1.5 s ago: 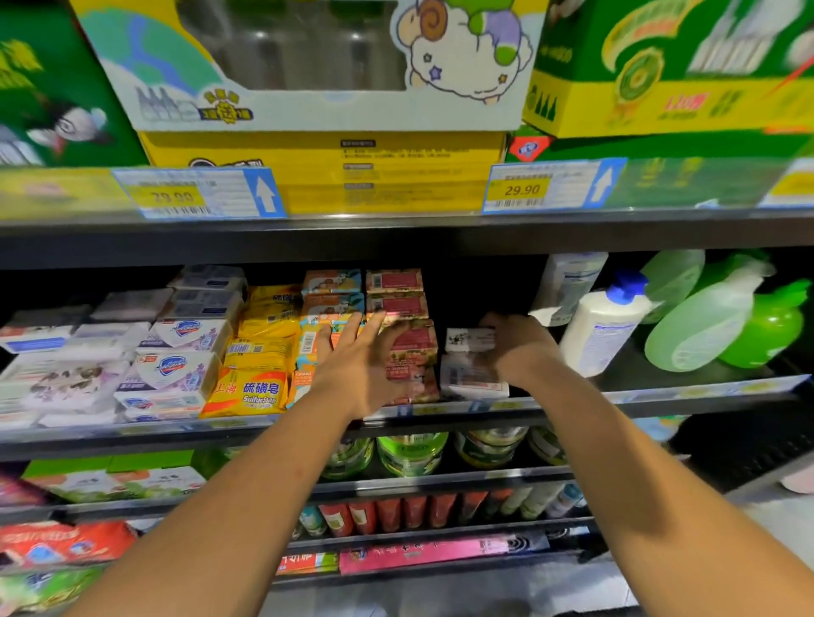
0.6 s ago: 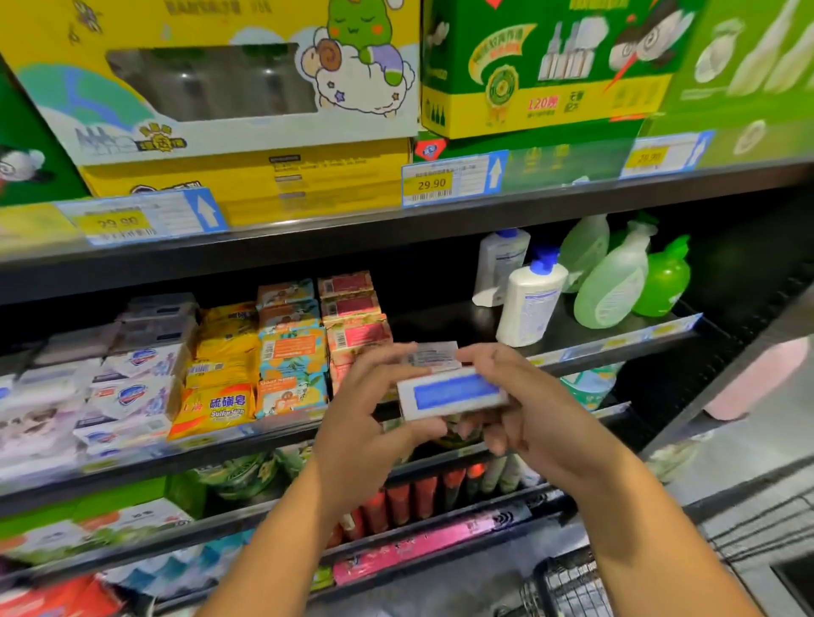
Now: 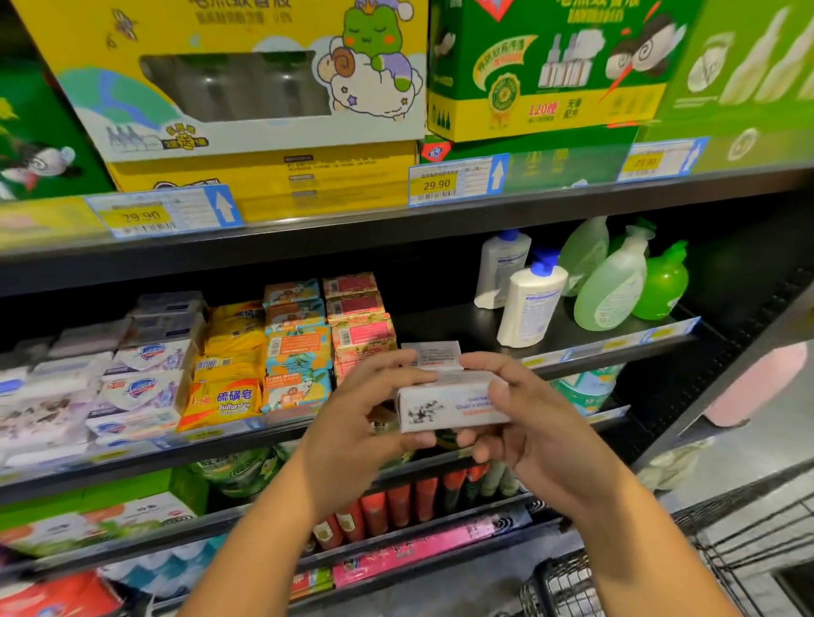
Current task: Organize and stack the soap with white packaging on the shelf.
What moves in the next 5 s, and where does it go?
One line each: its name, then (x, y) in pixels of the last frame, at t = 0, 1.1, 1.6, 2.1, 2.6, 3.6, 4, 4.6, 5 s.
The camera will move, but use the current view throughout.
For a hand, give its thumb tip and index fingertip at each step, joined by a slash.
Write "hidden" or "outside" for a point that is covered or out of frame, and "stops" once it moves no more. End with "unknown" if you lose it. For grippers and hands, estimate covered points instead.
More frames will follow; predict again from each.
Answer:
white Goat Soap box: (453, 402) (449, 391) (409, 379) (428, 386) (424, 395) (422, 378) (415, 379) (363, 373) (162, 369)
left hand: (438, 434)/(437, 374) (441, 442)/(421, 359) (397, 391)/(384, 352) (418, 431)/(405, 360) (414, 449)/(401, 370) (409, 393)/(375, 346) (399, 405)/(376, 367) (324, 357)/(329, 351) (133, 381)/(126, 345)
right hand: (476, 395)/(455, 365) (462, 370)/(462, 342) (427, 401)/(417, 368) (442, 357)/(435, 363) (435, 361)/(427, 349) (436, 395)/(466, 316) (422, 367)/(441, 313) (379, 345)/(375, 342) (151, 345)/(156, 338)

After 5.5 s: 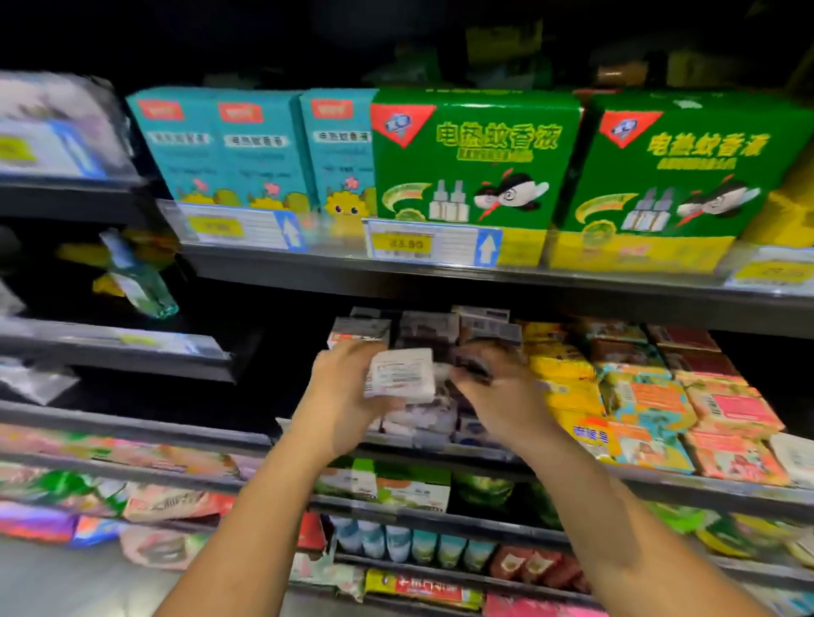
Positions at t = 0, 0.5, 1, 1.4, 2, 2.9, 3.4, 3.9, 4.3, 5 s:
white Goat Soap box: (401, 375) (360, 370) (362, 365) (354, 365) stops
white Goat Soap box: (796, 458) (796, 458) (796, 458) (796, 458) (806, 460) outside outside outside outside outside
left hand: (402, 403)/(394, 366) (347, 392)/(348, 361) (368, 371)/(361, 356) (485, 385)/(475, 355) (773, 450)/(758, 388) (783, 469)/(736, 395) outside outside outside outside
right hand: (449, 368)/(451, 352) (439, 383)/(444, 345) (436, 382)/(439, 352) (561, 408)/(551, 395) outside outside outside outside outside outside

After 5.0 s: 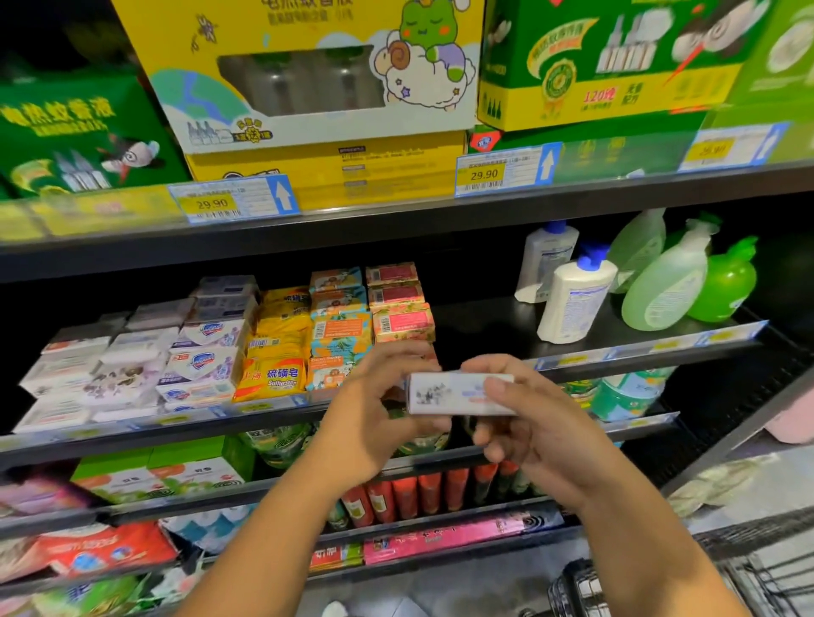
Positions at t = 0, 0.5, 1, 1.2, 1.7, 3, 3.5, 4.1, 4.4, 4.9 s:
white Goat Soap box: (460, 393) (472, 390) (475, 389) (453, 375) (465, 363) (445, 385) (459, 343) (470, 344) (464, 345) (458, 360)
left hand: (455, 419)/(446, 364) (460, 429)/(458, 358) (459, 437)/(448, 353) (442, 400)/(432, 349) (487, 385)/(445, 308) (414, 362)/(417, 348) (449, 332)/(443, 290) (415, 333)/(403, 299) (417, 354)/(404, 298) (415, 354)/(404, 300)
right hand: (472, 389)/(461, 374) (484, 377)/(476, 357) (489, 365)/(484, 352) (489, 406)/(468, 350) (425, 427)/(436, 354) (468, 356)/(456, 375) (456, 367)/(460, 312) (471, 353)/(470, 314) (461, 336)/(462, 314) (454, 336)/(454, 330)

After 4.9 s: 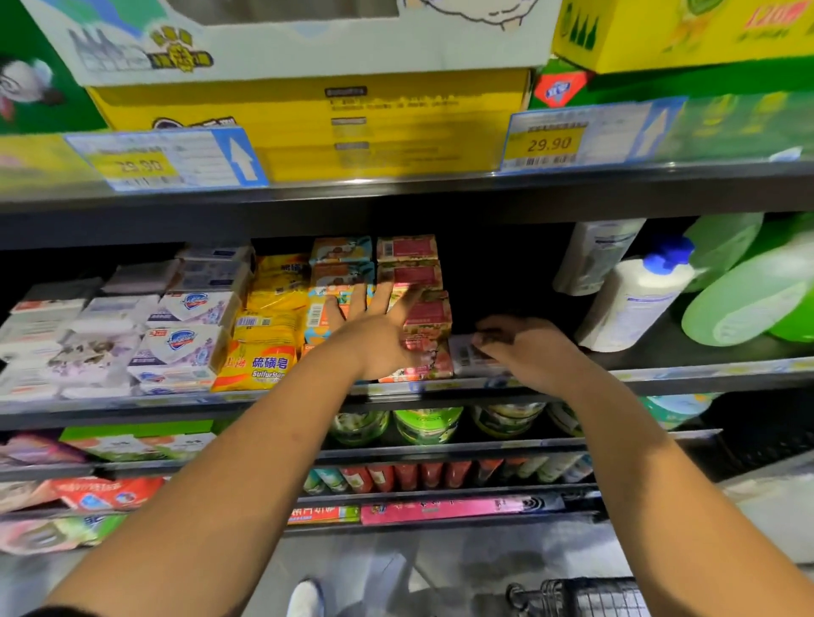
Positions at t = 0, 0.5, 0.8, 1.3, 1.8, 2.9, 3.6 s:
white Goat Soap box: (31, 333) (31, 333) (31, 333) (38, 334) (12, 341) (11, 342) (137, 303)
white Goat Soap box: (56, 296) (56, 296) (56, 296) (56, 296) (47, 300) (40, 286) (207, 318)
left hand: (426, 353)/(419, 286) (201, 343)/(210, 324) (45, 359)/(53, 337) (28, 346)/(38, 317) (8, 354)/(4, 327) (11, 362)/outside (144, 334)/(116, 273)
right hand: (475, 338)/(475, 326) (333, 331)/(335, 298) (157, 347)/(167, 309) (55, 345)/(59, 307) (60, 338)/(56, 276) (53, 318)/(70, 263) (244, 357)/(240, 296)

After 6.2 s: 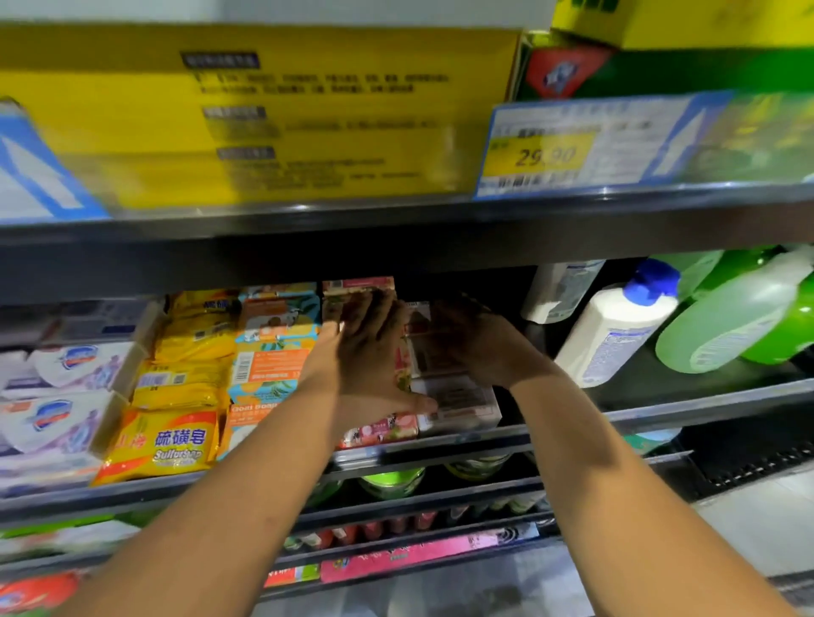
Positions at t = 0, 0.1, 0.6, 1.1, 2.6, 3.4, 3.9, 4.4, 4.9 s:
left hand: (440, 398)/(406, 293) (439, 394)/(400, 296) (181, 392)/(186, 365) outside outside outside outside outside outside
right hand: (458, 363)/(423, 319) (445, 346)/(425, 311) (348, 355)/(351, 334) outside/(22, 386) outside outside outside outside outside

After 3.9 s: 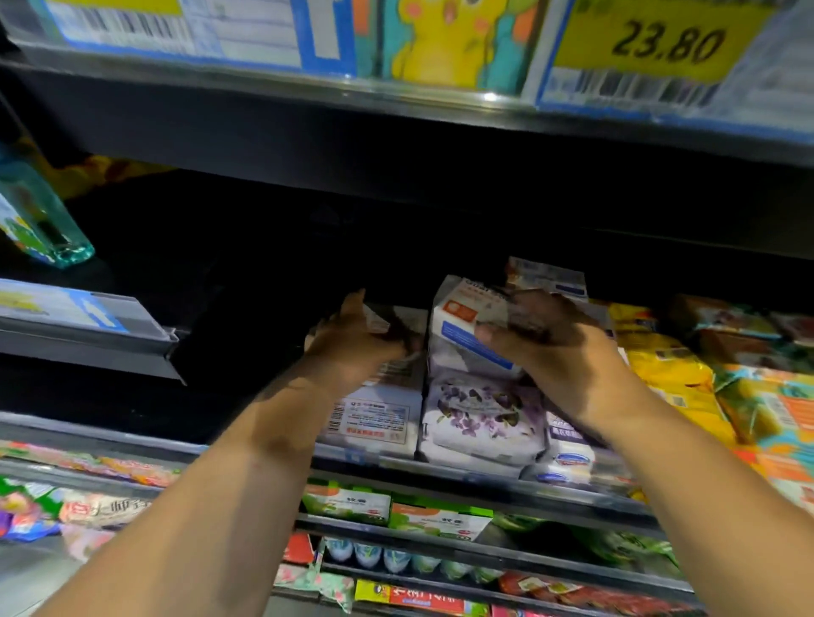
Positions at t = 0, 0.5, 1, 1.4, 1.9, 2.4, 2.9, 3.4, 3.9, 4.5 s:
white Goat Soap box: (478, 326) (487, 323) (488, 322) (527, 334) outside outside outside outside outside hidden
white Goat Soap box: (394, 326) (393, 314) (370, 345) (365, 352) (633, 370) outside outside outside outside outside
left hand: (425, 346)/(372, 284) (396, 347)/(380, 273) (387, 373)/(337, 345) (377, 392)/(332, 354) (674, 425)/(612, 369) outside outside outside outside outside
right hand: (479, 332)/(484, 304) (488, 341)/(501, 298) (479, 350)/(498, 303) (508, 378)/(527, 327) outside outside outside outside outside outside

